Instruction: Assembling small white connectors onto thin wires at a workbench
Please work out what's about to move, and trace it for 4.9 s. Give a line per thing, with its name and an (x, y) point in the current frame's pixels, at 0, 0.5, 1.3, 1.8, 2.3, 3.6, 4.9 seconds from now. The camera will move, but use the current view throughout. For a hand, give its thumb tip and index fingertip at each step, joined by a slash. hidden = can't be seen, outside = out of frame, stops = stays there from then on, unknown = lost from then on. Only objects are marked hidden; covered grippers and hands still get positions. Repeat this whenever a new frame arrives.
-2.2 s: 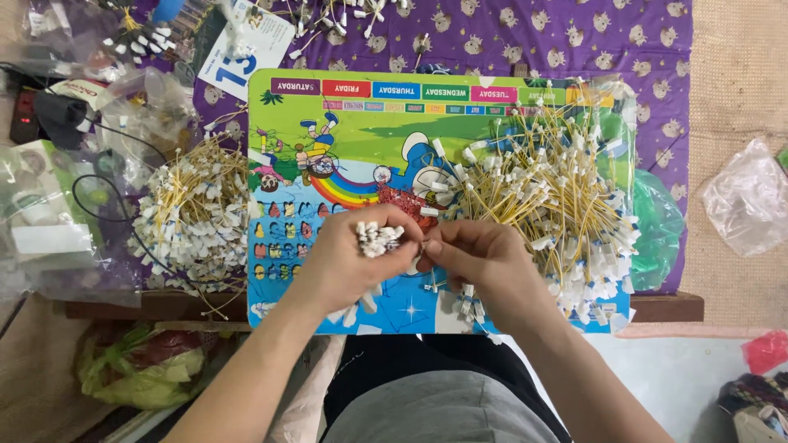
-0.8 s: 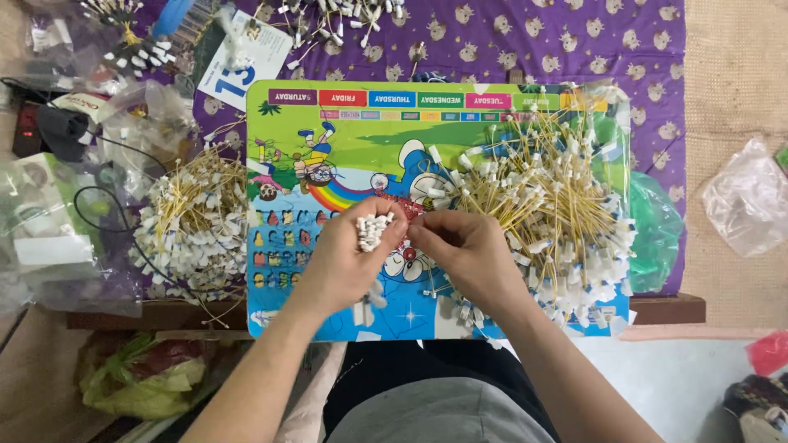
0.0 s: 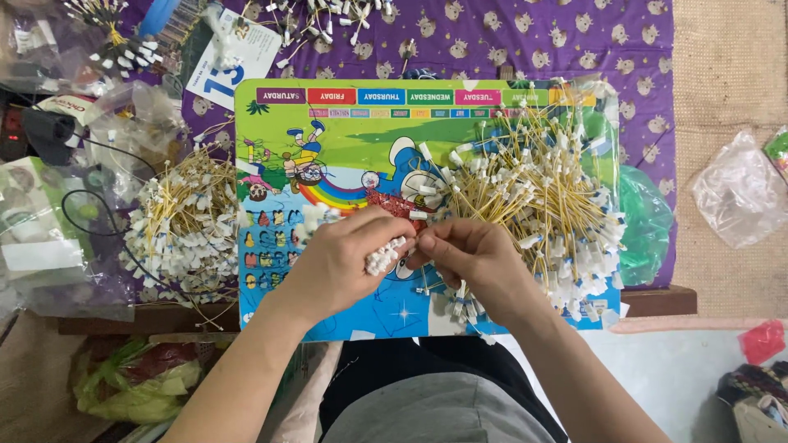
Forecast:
bundle of yellow wires with white connectors: (369, 249) (375, 248) (307, 204) (320, 204) (360, 244) (372, 263) (336, 264)
left hand: (405, 247)/(416, 236) (413, 253)/(419, 244) (345, 207)/(340, 198) (354, 192)/(351, 187) (398, 226)/(405, 225) (405, 260)/(428, 248) (371, 261)/(383, 250)
right hand: (421, 242)/(417, 243) (420, 248)/(416, 251) (587, 164)/(579, 162) (520, 199)/(518, 187) (407, 234)/(403, 229) (427, 250)/(422, 254) (526, 218)/(525, 213)

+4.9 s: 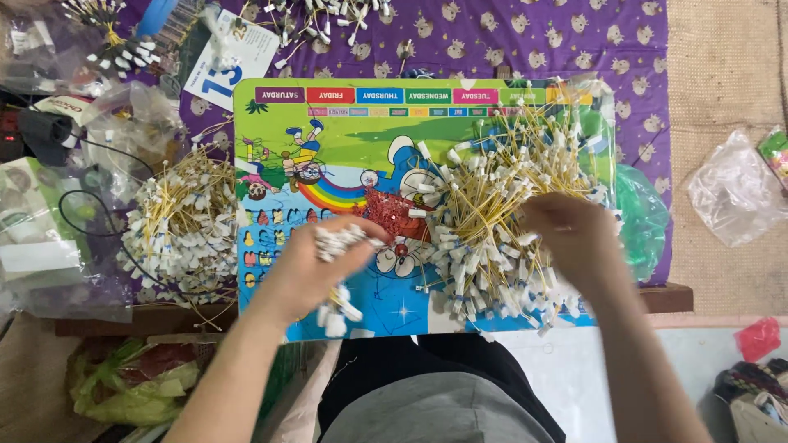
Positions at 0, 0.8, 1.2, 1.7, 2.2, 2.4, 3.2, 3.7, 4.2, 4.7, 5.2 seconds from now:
bundle of yellow wires with white connectors: (337, 258) (314, 214) (303, 210) (304, 213) (350, 233) (355, 235) (358, 242) (361, 252) (363, 255) (365, 254) (380, 256)
left hand: (372, 255)/(384, 244) (350, 206)/(361, 191) (340, 206)/(339, 201) (341, 212)/(339, 204) (389, 236)/(384, 233) (403, 243)/(397, 237) (403, 237)/(409, 228) (394, 249)/(407, 235) (398, 251)/(413, 237) (398, 248)/(417, 234) (413, 260)/(416, 241)
right hand: (525, 213)/(524, 208) (491, 283)/(485, 274) (410, 234)/(408, 230) (405, 236)/(400, 234) (385, 237)/(384, 249) (399, 234)/(393, 244) (416, 238)/(408, 221) (409, 243)/(403, 245) (409, 238)/(402, 239) (413, 239)/(407, 244) (410, 261)/(406, 261)

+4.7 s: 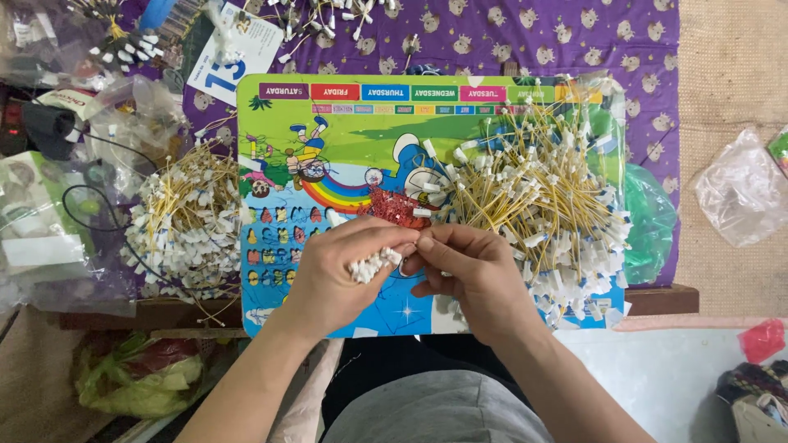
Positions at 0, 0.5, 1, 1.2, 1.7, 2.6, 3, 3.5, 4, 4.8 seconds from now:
bundle of yellow wires with white connectors: (367, 260) (382, 261) (304, 223) (306, 212) (346, 220) (383, 259) (390, 261) (391, 266) (344, 257) (311, 208)
single yellow wire with white connector: hidden hidden hidden (583, 191) (458, 224) (450, 248) (448, 253) (446, 253) hidden hidden
single yellow wire with white connector: hidden hidden hidden hidden hidden hidden hidden hidden (381, 307) (440, 299)
left hand: (401, 253)/(421, 240) (416, 265)/(419, 245) (347, 218)/(340, 215) (346, 208)/(350, 194) (384, 215)/(382, 215) (441, 257)/(456, 256) (433, 267)/(443, 253) (445, 275)/(452, 258) (392, 267)/(395, 246) (360, 205)/(362, 202)
right hand: (416, 244)/(410, 249) (413, 266)/(409, 264) (529, 199)/(534, 193) (585, 201)/(583, 194) (472, 232)/(467, 218) (455, 257)/(440, 257) (455, 257)/(442, 268) (452, 255)/(437, 267) (405, 280)/(403, 278) (435, 311)/(443, 305)

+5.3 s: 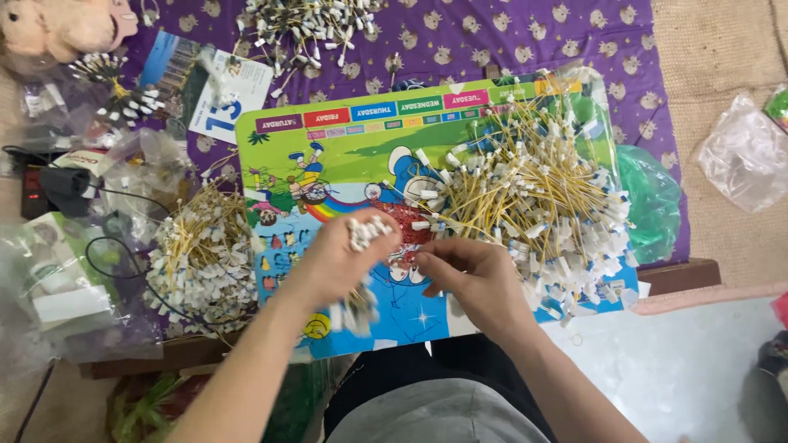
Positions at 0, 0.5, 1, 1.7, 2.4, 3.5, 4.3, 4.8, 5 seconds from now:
bundle of yellow wires with white connectors: (363, 251) (367, 275) (379, 287) (372, 293) (382, 292) (335, 284) (380, 279) (373, 280) (369, 278)
single yellow wire with white connector: (420, 273) (418, 311) (426, 317) (422, 320) (416, 301) hidden hidden hidden hidden
single yellow wire with white connector: hidden hidden hidden hidden hidden (487, 238) (418, 308) stops
left hand: (399, 239)/(401, 236) (411, 275)/(419, 266) (416, 292)/(427, 284) (412, 295)/(422, 284) (412, 298)/(415, 293) (385, 281)/(387, 280) (411, 272)/(423, 264) (417, 284)/(427, 275) (415, 282)/(426, 269)
right hand: (420, 258)/(420, 254) (417, 273)/(412, 275) (426, 286)/(425, 280) (427, 284)/(421, 286) (420, 296)/(411, 291) (497, 234)/(490, 222) (423, 268)/(419, 266) (434, 274)/(429, 275) (432, 270)/(424, 278)

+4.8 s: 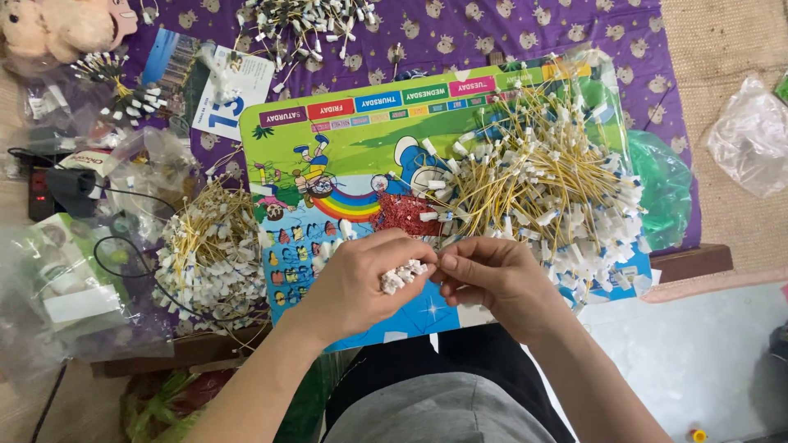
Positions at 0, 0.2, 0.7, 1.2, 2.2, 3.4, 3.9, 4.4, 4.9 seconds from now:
bundle of yellow wires with white connectors: (384, 269) (379, 267) (390, 258) (383, 259) (352, 270) (385, 271) (374, 270) (377, 277) (350, 277)
single yellow wire with white connector: (435, 295) (433, 294) (431, 288) (418, 267) hidden hidden hidden hidden hidden
single yellow wire with white connector: hidden hidden hidden hidden (519, 182) (430, 289) (428, 294) (427, 298) hidden
left hand: (429, 271)/(439, 263) (426, 270)/(438, 257) (425, 269)/(431, 254) (416, 259)/(416, 242) (403, 273)/(408, 266) (418, 265)/(429, 257) (412, 272)/(426, 264) (419, 275)/(430, 264) (388, 284)/(392, 261)
right hand: (445, 262)/(439, 264) (443, 259)/(435, 267) (433, 259)/(431, 267) (415, 256)/(414, 263) (525, 184)/(523, 173) (437, 262)/(434, 228) (432, 269)/(421, 268) (431, 267)/(423, 277) (414, 248)/(410, 252)

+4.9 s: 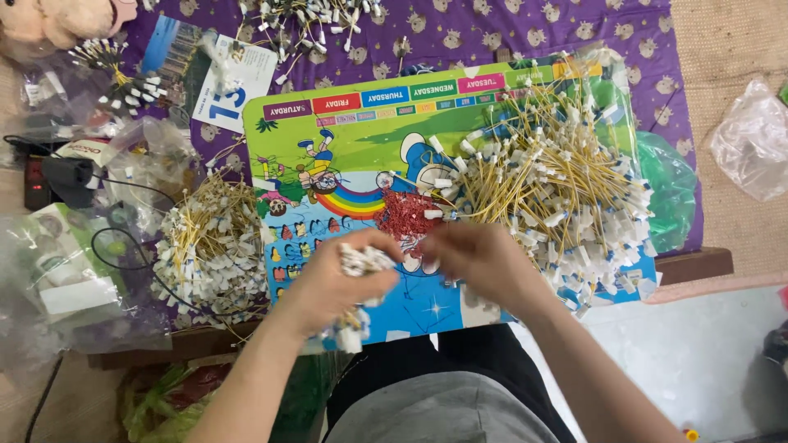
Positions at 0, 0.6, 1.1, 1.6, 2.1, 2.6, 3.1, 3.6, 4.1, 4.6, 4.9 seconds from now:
bundle of yellow wires with white connectors: (359, 278) (327, 258) (361, 263) (392, 250) (386, 262) (377, 265) (382, 262) (366, 272) (341, 254) (382, 261) (388, 252)
single yellow wire with white connector: hidden (394, 168) (469, 140) (436, 253) (437, 286) (442, 288) (440, 289) hidden hidden hidden hidden
single yellow wire with white connector: hidden hidden hidden hidden hidden hidden hidden hidden hidden (609, 212) (466, 295)
left hand: (399, 286)/(403, 262) (364, 241)/(363, 245) (417, 263)/(420, 260) (429, 234)/(434, 230) (432, 248)/(435, 238) (416, 259)/(435, 244) (421, 269)/(430, 255) (404, 278)/(408, 257) (376, 227)/(368, 236) (443, 254)/(443, 250) (422, 259)/(413, 243)
right hand: (426, 249)/(420, 253) (391, 173)/(397, 171) (481, 140)/(469, 125) (438, 247)/(434, 242) (433, 246)/(431, 247) (440, 253)/(433, 261) (436, 255)/(427, 265) (471, 204)/(461, 213) (545, 155)/(538, 150) (616, 207)/(614, 191) (507, 245)/(493, 240)

